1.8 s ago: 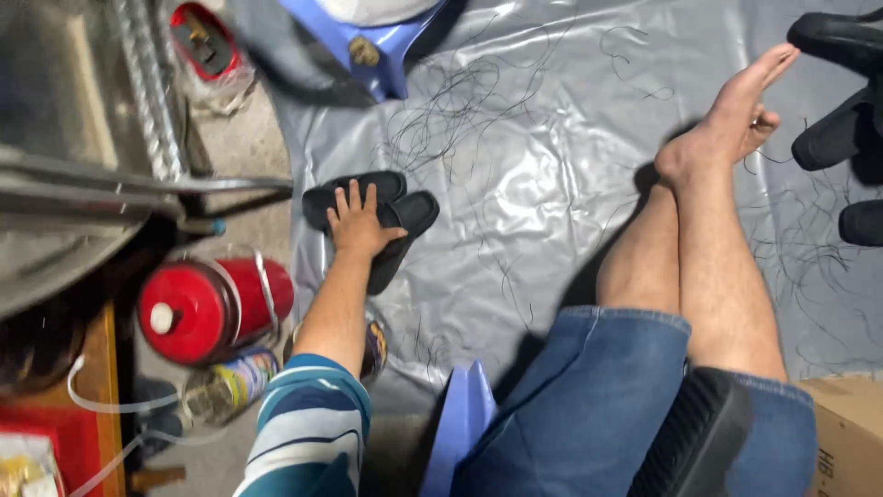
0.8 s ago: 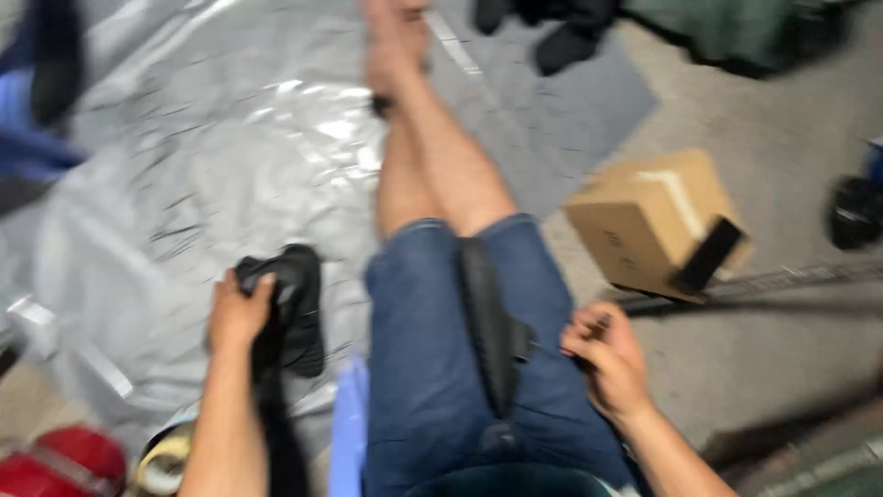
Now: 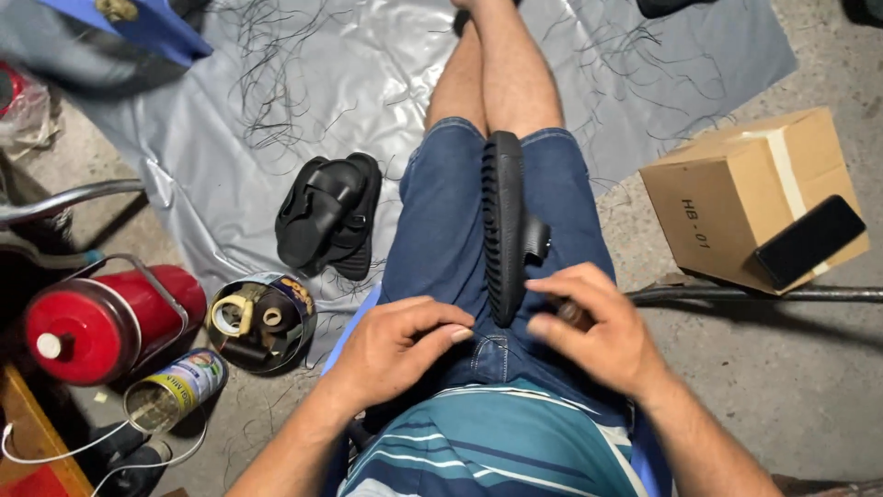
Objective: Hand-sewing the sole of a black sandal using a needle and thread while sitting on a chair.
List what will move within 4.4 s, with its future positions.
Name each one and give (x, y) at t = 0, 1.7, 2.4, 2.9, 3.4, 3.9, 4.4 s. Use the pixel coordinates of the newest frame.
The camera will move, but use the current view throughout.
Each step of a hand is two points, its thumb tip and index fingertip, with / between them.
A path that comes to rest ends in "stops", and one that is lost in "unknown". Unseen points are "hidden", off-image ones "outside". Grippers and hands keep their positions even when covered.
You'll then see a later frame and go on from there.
sewing awl with brown handle: (571, 312) hidden (559, 367) (548, 365) (562, 352) (572, 310) (600, 278)
white tape finger guard: hidden hidden hidden hidden hidden (499, 296) (501, 318)
left hand: (465, 331)/(473, 325) outside/(400, 465) outside (383, 495)/(388, 464) outside (474, 301)/(482, 281) (485, 318)/(494, 298)
right hand: (536, 319)/(531, 288) (562, 284)/(559, 251) (541, 375)/(537, 360) (531, 370)/(529, 366) (536, 356)/(533, 351) (534, 312)/(527, 284) (546, 290)/(551, 269)

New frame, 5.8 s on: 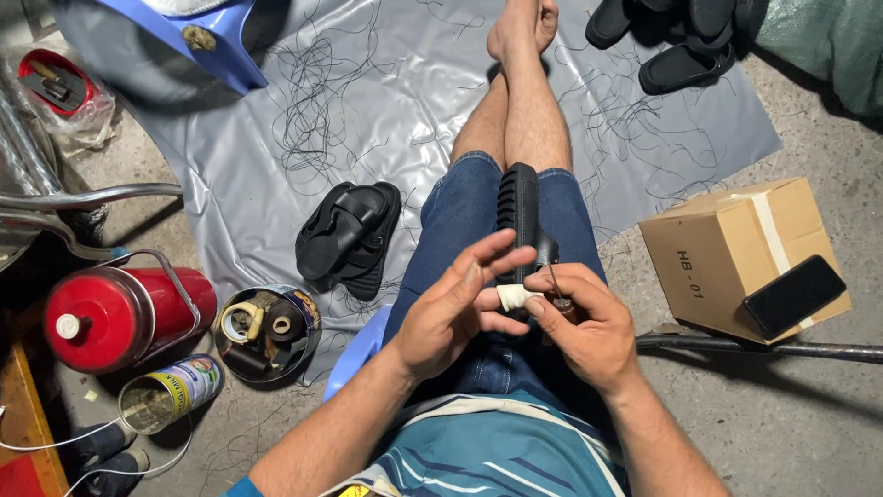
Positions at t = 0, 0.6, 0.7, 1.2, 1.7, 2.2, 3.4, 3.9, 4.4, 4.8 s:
black slide sandal with ribbed sole: (520, 221) (520, 221) (520, 221) (520, 221) (512, 229) (517, 261) (525, 245) (522, 253) (522, 254) (515, 256)
sewing awl with brown handle: (560, 301) (543, 293) (544, 299) (577, 327) (566, 304) (580, 361) hidden (792, 243) (800, 241) (808, 246)
black smartphone: (795, 295) (795, 295) (795, 295) (795, 295) (795, 295) (795, 295) (803, 263) (773, 233) (776, 233) (787, 242)
white tape finger guard: (515, 297) (516, 262) (519, 272) (450, 289) (466, 279) (464, 303) hidden hidden hidden hidden
left hand: (479, 269)/(511, 234) (487, 267)/(501, 217) (495, 273)/(507, 221) (498, 331)/(503, 289) (523, 320)/(522, 248) (501, 345)/(527, 266) (511, 345)/(519, 283) (513, 346)/(515, 288) (512, 353)/(521, 293) (508, 356)/(516, 296)
right hand: (529, 302)/(533, 279) (517, 290)/(535, 274) (513, 301)/(529, 283) (554, 324)/(549, 306) (534, 313)/(536, 298) (546, 358)/(549, 341) (774, 262)/(851, 274) (752, 237)/(802, 240) (754, 235)/(829, 235) (765, 239)/(838, 248)

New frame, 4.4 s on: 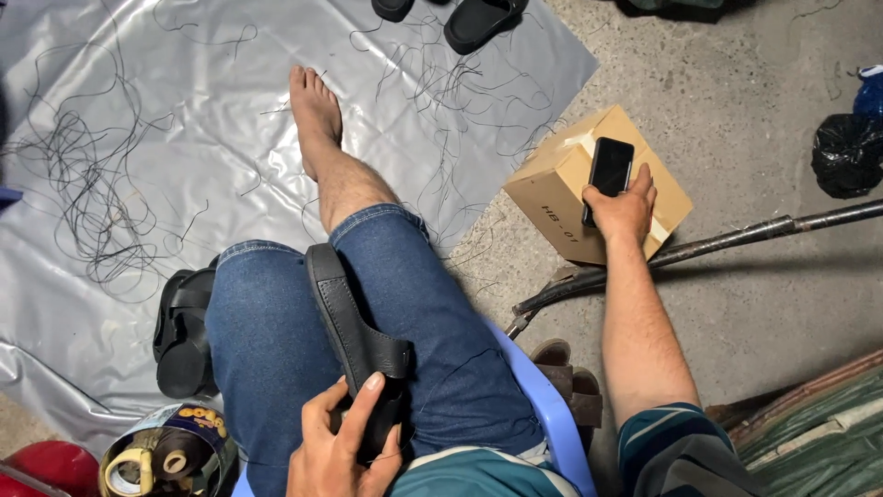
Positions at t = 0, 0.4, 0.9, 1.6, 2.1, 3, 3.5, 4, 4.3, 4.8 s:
black slide sandal with ribbed sole: (356, 342) (354, 341) (347, 344) (332, 340) (341, 356) (341, 356) (337, 345) (324, 362) (324, 360) (319, 366)
sewing awl with brown handle: (626, 181) (634, 182) (627, 203) (439, 410) (448, 413) (445, 402) (406, 410) (416, 392) (404, 432) (389, 434)
black smartphone: (608, 174) (619, 180) (626, 182) (613, 202) stops
left hand: (395, 438)/(374, 380) (394, 440)/(372, 382) (394, 433)/(364, 377) (387, 438)/(317, 362) outside/(314, 457) (269, 485)/(243, 435) (372, 462)/(324, 408) (373, 458)/(328, 399) (369, 457)/(339, 404) (368, 454)/(339, 404)
right hand: (588, 190)/(647, 166) (599, 190)/(658, 175) (589, 201)/(642, 191) (425, 428)/(404, 398) (416, 436)/(414, 429) (410, 414)/(405, 412) (380, 419)/(366, 359) (392, 410)/(370, 353) (429, 446)/(377, 425) (425, 441)/(375, 437)

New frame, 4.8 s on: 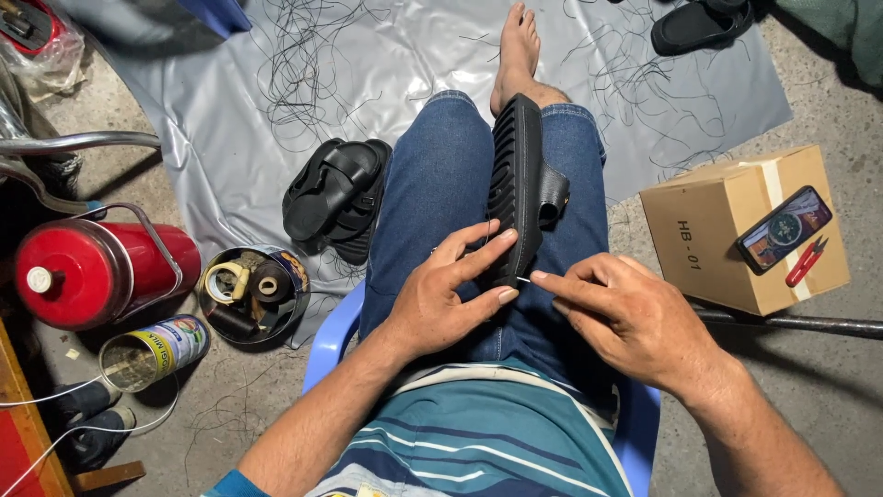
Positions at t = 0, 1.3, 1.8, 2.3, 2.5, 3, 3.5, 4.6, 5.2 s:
black slide sandal with ribbed sole: (520, 191) (519, 192) (508, 186) (495, 176) (495, 176) (495, 176) (517, 190) (515, 200) (507, 190)
sewing awl with brown handle: (541, 283) (545, 283) (553, 275) (593, 274) (581, 278) (549, 287) (538, 271) hidden (634, 334)
white tape finger guard: hidden hidden (474, 248) (427, 274) (451, 289) (444, 265) (437, 245) hidden (417, 251)
left hand: (509, 296)/(512, 237) (510, 297)/(515, 238) (523, 288)/(528, 235) (475, 286)/(457, 217) (481, 303)/(478, 267) (482, 334)/(493, 331) (495, 276)/(494, 252) (476, 284)/(504, 240) (493, 337)/(496, 248)
right hand: (566, 306)/(533, 276) (572, 308)/(534, 270) (566, 288)/(546, 267) (558, 284)/(549, 253) (505, 307)/(481, 266) (539, 277)/(522, 267) (544, 301)/(532, 260) (779, 274)/(758, 211) (634, 342)/(629, 322)

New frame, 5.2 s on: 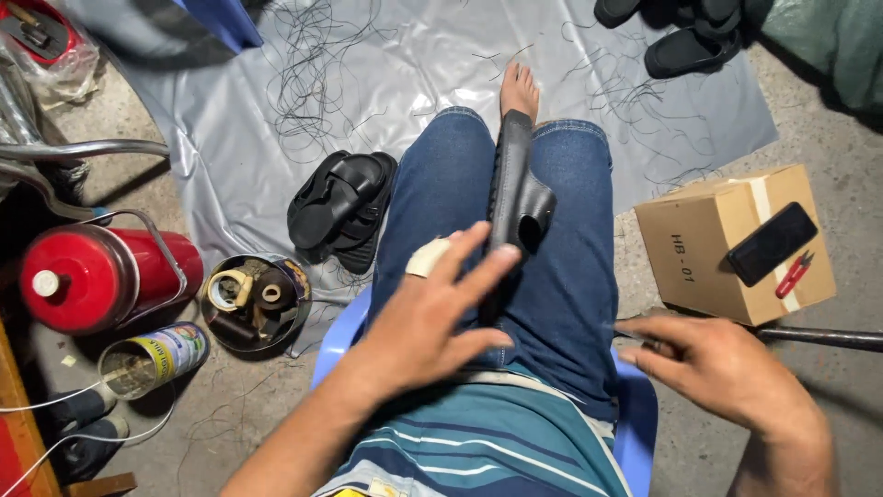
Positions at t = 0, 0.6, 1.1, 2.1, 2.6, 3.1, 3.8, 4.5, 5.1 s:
black slide sandal with ribbed sole: (516, 200) (484, 124) (480, 123) (535, 202) (522, 226) (517, 217) (510, 194) (520, 208) (519, 204)
sewing awl with brown handle: (632, 340) (625, 266) (628, 289) (612, 16) outside (578, 80) (544, 240) (573, 292) (534, 282)
white tape finger guard: (428, 257) (479, 195) (440, 163) (468, 267) hidden hidden hidden hidden hidden
left hand: (499, 340)/(504, 254) (561, 293)/(542, 241) (511, 221)/(520, 218) (536, 314)/(511, 233) (502, 319)/(484, 243) (503, 305)/(483, 234) (508, 283)/(503, 216) (508, 307)/(502, 255) (507, 303)/(500, 280)
right hand: (632, 347)/(626, 329) (612, 282)/(665, 289) (576, 310)/(598, 272) (596, 27)/(606, 21) outside outside (552, 251)/(522, 217) (582, 343)/(559, 288) (570, 305)/(527, 270)

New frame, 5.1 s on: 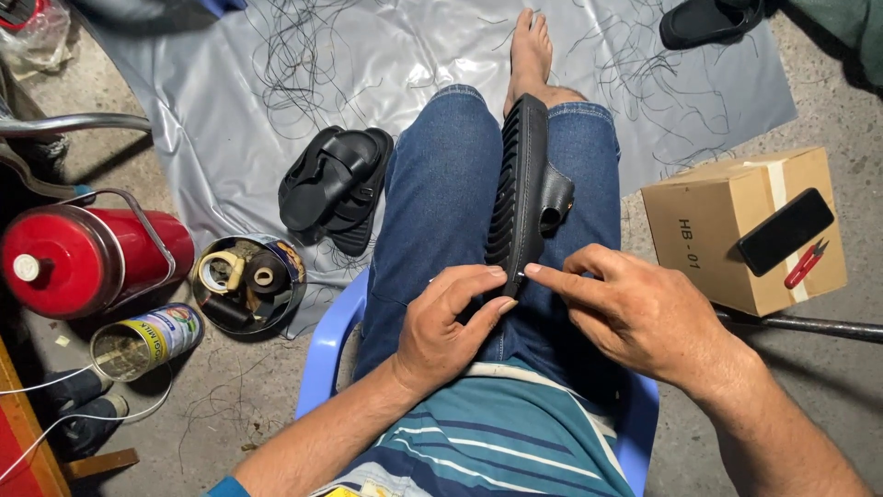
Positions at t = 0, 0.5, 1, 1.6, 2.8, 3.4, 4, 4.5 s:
black slide sandal with ribbed sole: (524, 196) (519, 192) (505, 175) (515, 183) (539, 191) (530, 193) (531, 196) (530, 203)
sewing awl with brown handle: (538, 279) (536, 282) (527, 266) (540, 281) (587, 321) (574, 320) (561, 319) (560, 263)
left hand: (508, 302)/(501, 278) (507, 299)/(508, 281) (512, 293)/(509, 277) (503, 301)/(513, 293) (522, 294)/(529, 283) (503, 303)/(514, 302) (505, 305)/(516, 302) (480, 293)/(494, 275)
right hand: (576, 304)/(531, 267) (566, 319)/(530, 271) (544, 278)/(532, 265) (561, 300)/(537, 270) (552, 311)/(542, 308) (601, 302)/(595, 288) (553, 315)/(542, 299) (551, 259)/(545, 254)

